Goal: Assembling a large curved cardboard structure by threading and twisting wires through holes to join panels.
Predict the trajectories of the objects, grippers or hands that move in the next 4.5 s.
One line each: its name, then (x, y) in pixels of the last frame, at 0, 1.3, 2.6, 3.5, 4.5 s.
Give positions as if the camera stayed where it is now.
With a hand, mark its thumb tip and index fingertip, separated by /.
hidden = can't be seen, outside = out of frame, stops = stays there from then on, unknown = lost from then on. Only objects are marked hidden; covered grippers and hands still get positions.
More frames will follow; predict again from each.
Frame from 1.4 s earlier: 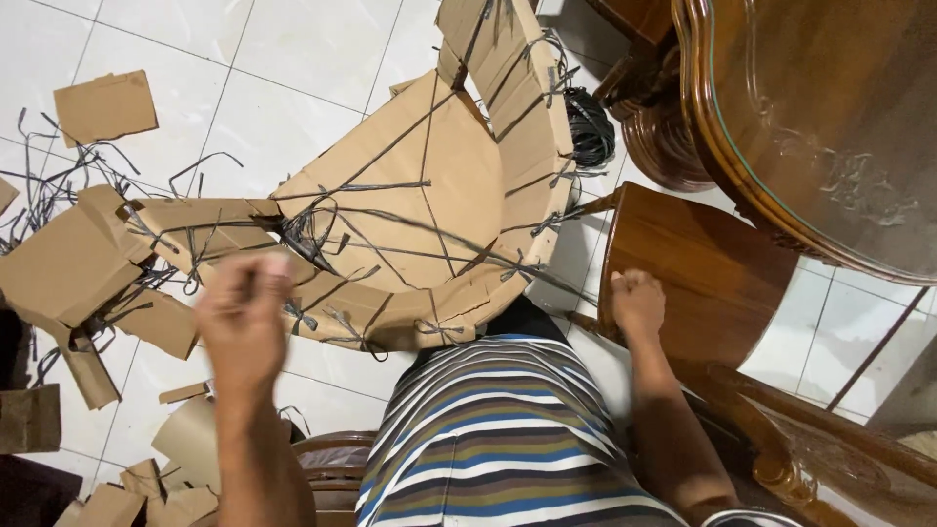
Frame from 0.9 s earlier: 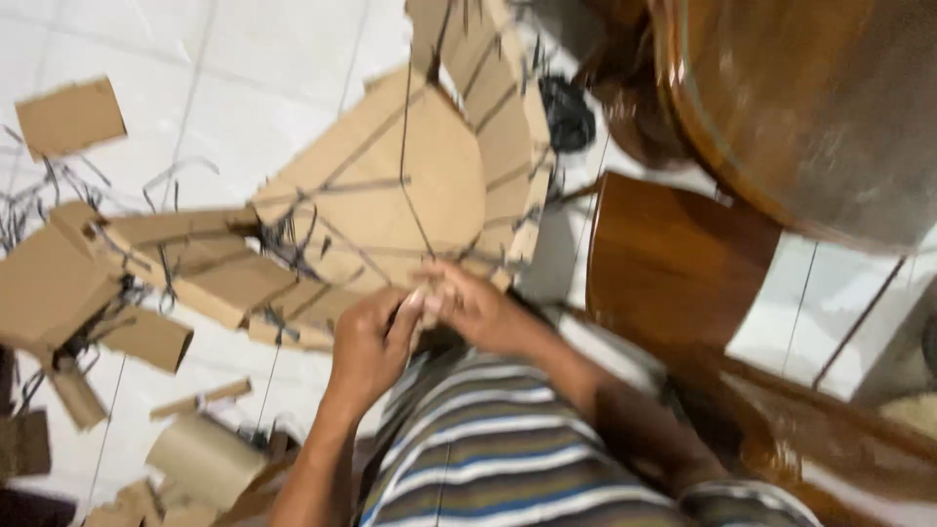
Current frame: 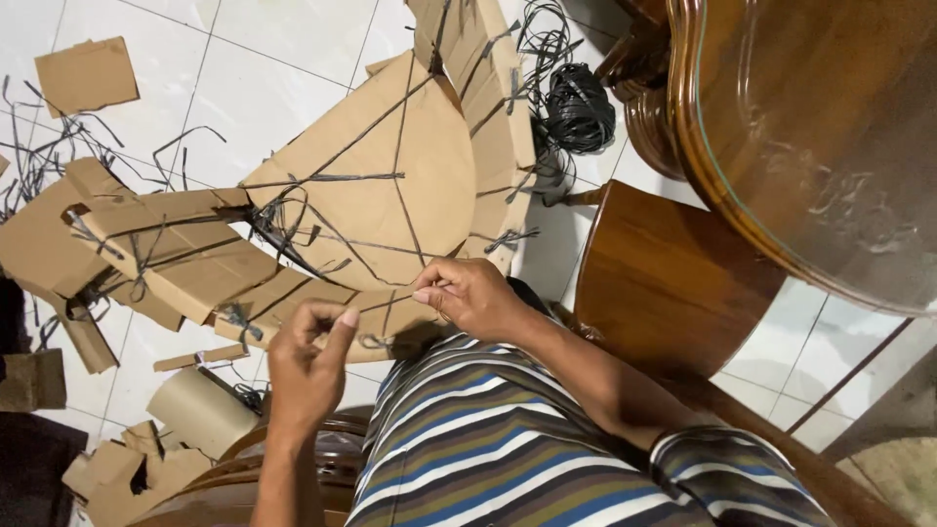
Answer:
black plastic string: (384, 303) (566, 201) (399, 196) (566, 149) (551, 138)
left hand: (354, 317)/(354, 325) (442, 253)/(446, 262) (420, 190)/(434, 205) (553, 159)/(549, 137) (542, 146)/(550, 138)
right hand: (419, 300)/(420, 295) (636, 146)/(632, 147) (573, 196)/(568, 201) (583, 137)/(584, 147) (550, 104)/(541, 117)

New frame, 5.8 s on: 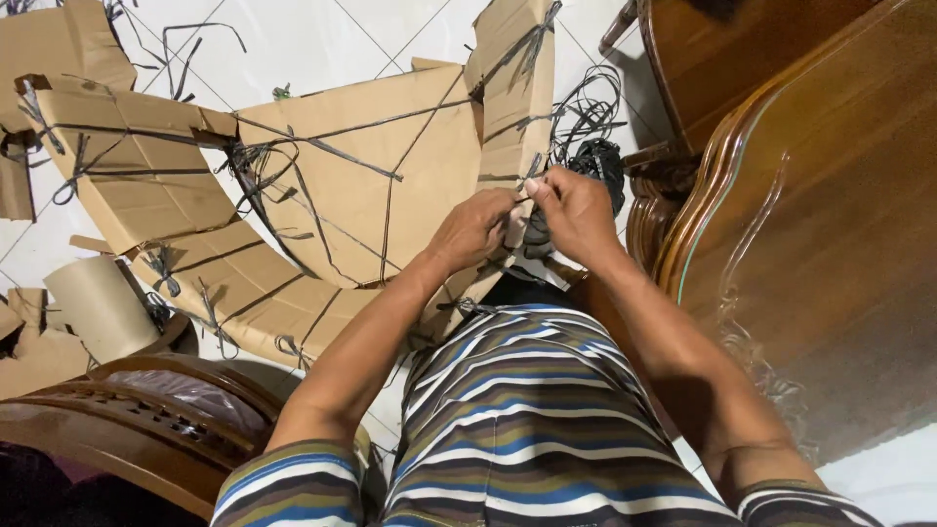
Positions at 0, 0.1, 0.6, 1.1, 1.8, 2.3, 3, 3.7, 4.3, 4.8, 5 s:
black plastic string: (523, 202) (527, 197) (555, 199) (535, 201) (506, 198) (494, 223) (507, 215) (536, 231) (515, 211) (502, 199) (501, 200)
left hand: (505, 219)/(507, 212) (507, 213)/(514, 207) (513, 200)/(513, 202) (514, 201)/(502, 208) (504, 191)/(495, 207) (479, 179)/(480, 172) (484, 220)/(476, 229) (516, 233)/(519, 220) (515, 221)/(518, 218) (506, 202)/(505, 203) (498, 204)/(494, 193)
right hand: (530, 186)/(546, 203) (542, 185)/(557, 203) (600, 186)/(599, 210) (581, 207)/(588, 199) (504, 217)/(509, 202) (508, 226)/(503, 227) (534, 218)/(534, 219) (567, 238)/(562, 241) (526, 213)/(511, 189) (515, 211)/(509, 211) (508, 217)/(511, 215)

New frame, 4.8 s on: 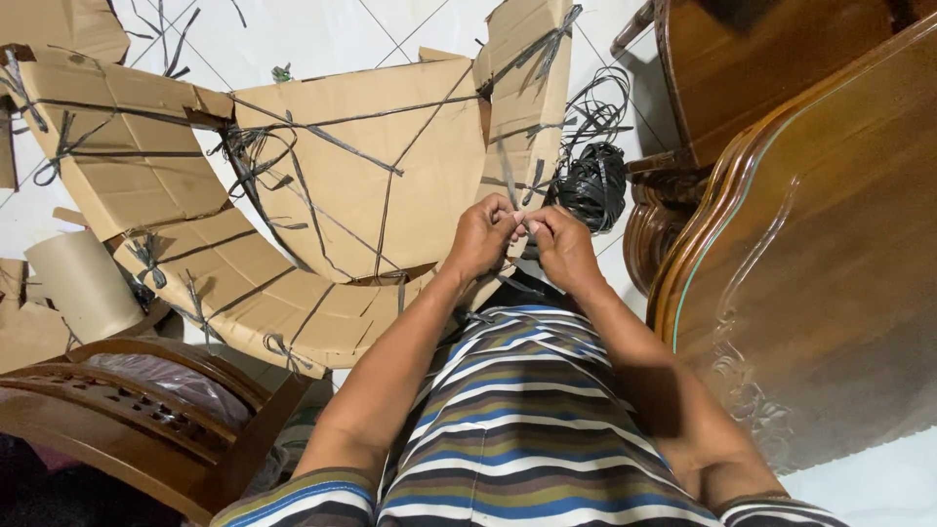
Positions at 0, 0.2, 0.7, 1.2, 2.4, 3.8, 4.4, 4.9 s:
curved cardboard-wrapped chair: (329, 205) (329, 205) (329, 205) (329, 205) (329, 205) (329, 205) (352, 237) (330, 218)
black plastic string: (517, 212) (515, 213) (527, 210) (526, 215) (527, 235) (500, 235) stops
left hand: (520, 215)/(518, 216) (510, 217)/(507, 205) (517, 236)/(512, 202) (518, 230)/(522, 202) (526, 241)/(516, 246) (400, 371)/(370, 333) (275, 325)/(210, 322) (167, 280)/(91, 289)
right hand: (529, 226)/(523, 225) (521, 231)/(523, 230) (528, 223)/(529, 216) (534, 228)/(531, 224) (535, 235)/(534, 232) (563, 333)/(560, 332) (563, 277)/(543, 271) (548, 242)/(550, 228)

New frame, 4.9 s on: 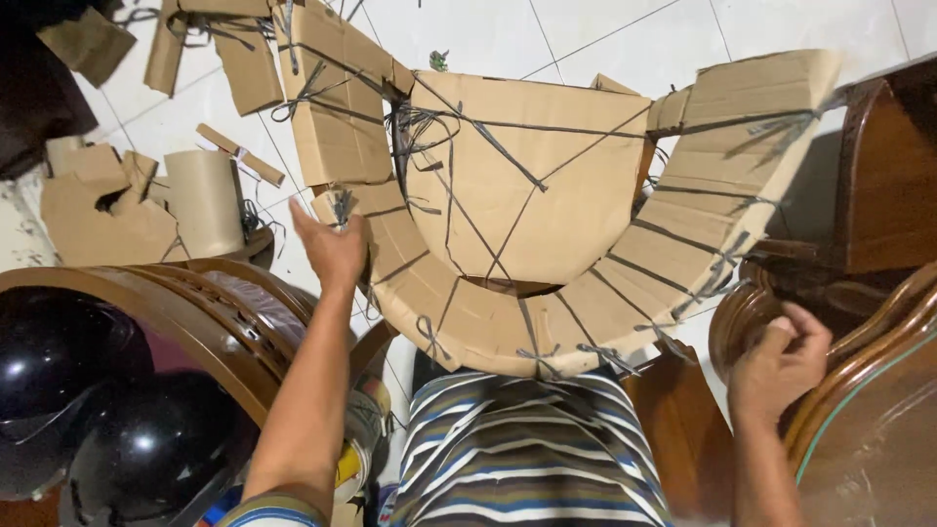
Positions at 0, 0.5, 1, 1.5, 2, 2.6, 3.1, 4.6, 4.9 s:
curved cardboard-wrapped chair: (527, 212) (514, 177) (506, 174) (505, 207) (509, 182) stops
tangle of black strings: (429, 135) (429, 135) (452, 129) (642, 104) (637, 187) (618, 191) (489, 108) stops
black plastic string: hidden hidden hidden hidden hidden hidden (705, 251) (620, 344) (588, 313)
left hand: (361, 217)/(295, 201) (359, 181)/(324, 167) (360, 188)/(337, 171) (389, 197)/(350, 175) (531, 197)/(530, 189) (609, 180)/(612, 192) (583, 181)/(599, 92) (534, 255)/(542, 244) (584, 321)/(589, 317)
right hand: (775, 320)/(778, 307) (449, 186)/(457, 163) (474, 163)/(483, 157) (676, 157)/(681, 142) (728, 204)/(742, 171) (810, 241)/(825, 217) (743, 253)/(754, 225) (767, 384)/(764, 383) (588, 324)/(586, 303)

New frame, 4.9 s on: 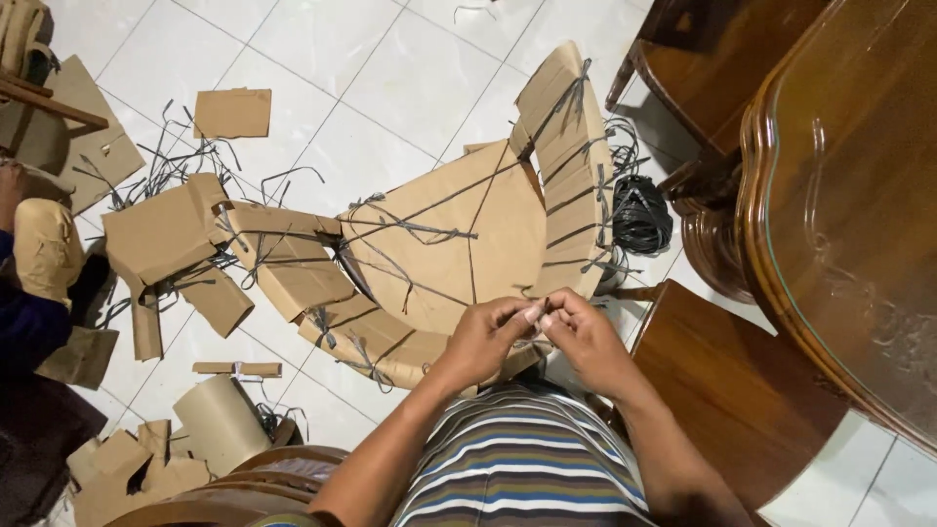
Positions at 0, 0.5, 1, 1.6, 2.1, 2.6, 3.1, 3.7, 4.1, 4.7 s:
black plastic string: (536, 310) (524, 318) (520, 273) (556, 308) (535, 337) (539, 353) (603, 352) (510, 325) (525, 296) (537, 302)
left hand: (534, 318)/(541, 313) (513, 323)/(511, 347) (400, 240)/(399, 251) (463, 270)/(457, 304) (522, 338)/(515, 344) (505, 338)/(493, 359) (483, 327)/(477, 338) (506, 304)/(507, 319) (531, 294)/(535, 303) (530, 272)/(533, 281)
right hand: (541, 319)/(531, 304) (541, 337)/(539, 331) (666, 318)/(662, 321) (676, 335)/(669, 342) (545, 343)/(539, 329) (576, 371)/(568, 366) (663, 380)/(657, 376) (602, 359)/(603, 362) (576, 351)/(573, 361) (604, 339)/(601, 347)

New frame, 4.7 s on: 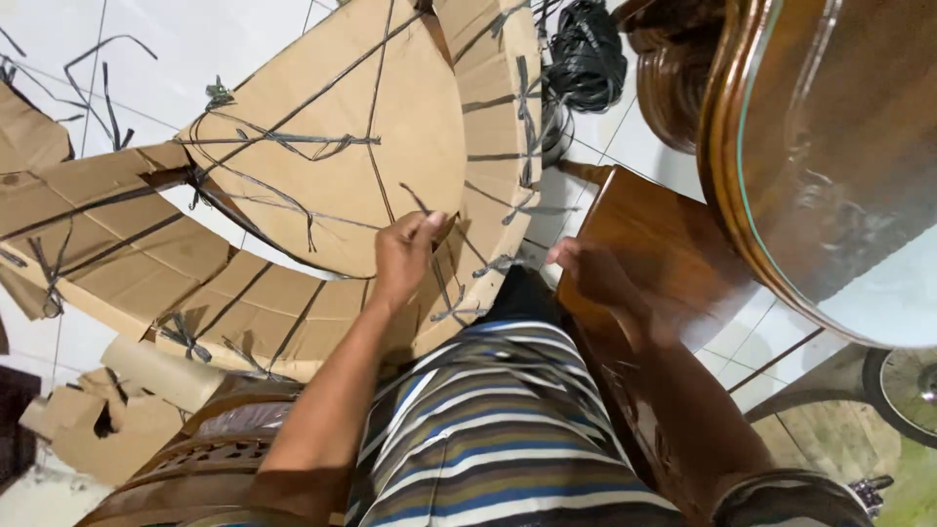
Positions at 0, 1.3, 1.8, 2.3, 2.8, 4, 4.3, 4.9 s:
black plastic string: (461, 234) (559, 195) (564, 207) (563, 207) (556, 208) (528, 212) (528, 204) (524, 218)
left hand: (437, 213)/(446, 221) (552, 211)/(552, 216) (549, 212)/(540, 227) (541, 212)/(521, 226) (543, 209)/(525, 223) (534, 194)/(524, 215) (527, 186)/(518, 202) (502, 180)/(499, 140)
right hand: (550, 250)/(549, 258) (570, 200)/(568, 202) (581, 206)/(575, 206) (582, 215)/(580, 214) (579, 221)/(570, 196) (537, 226)/(536, 207) (529, 226)/(530, 221) (531, 218)/(531, 220)

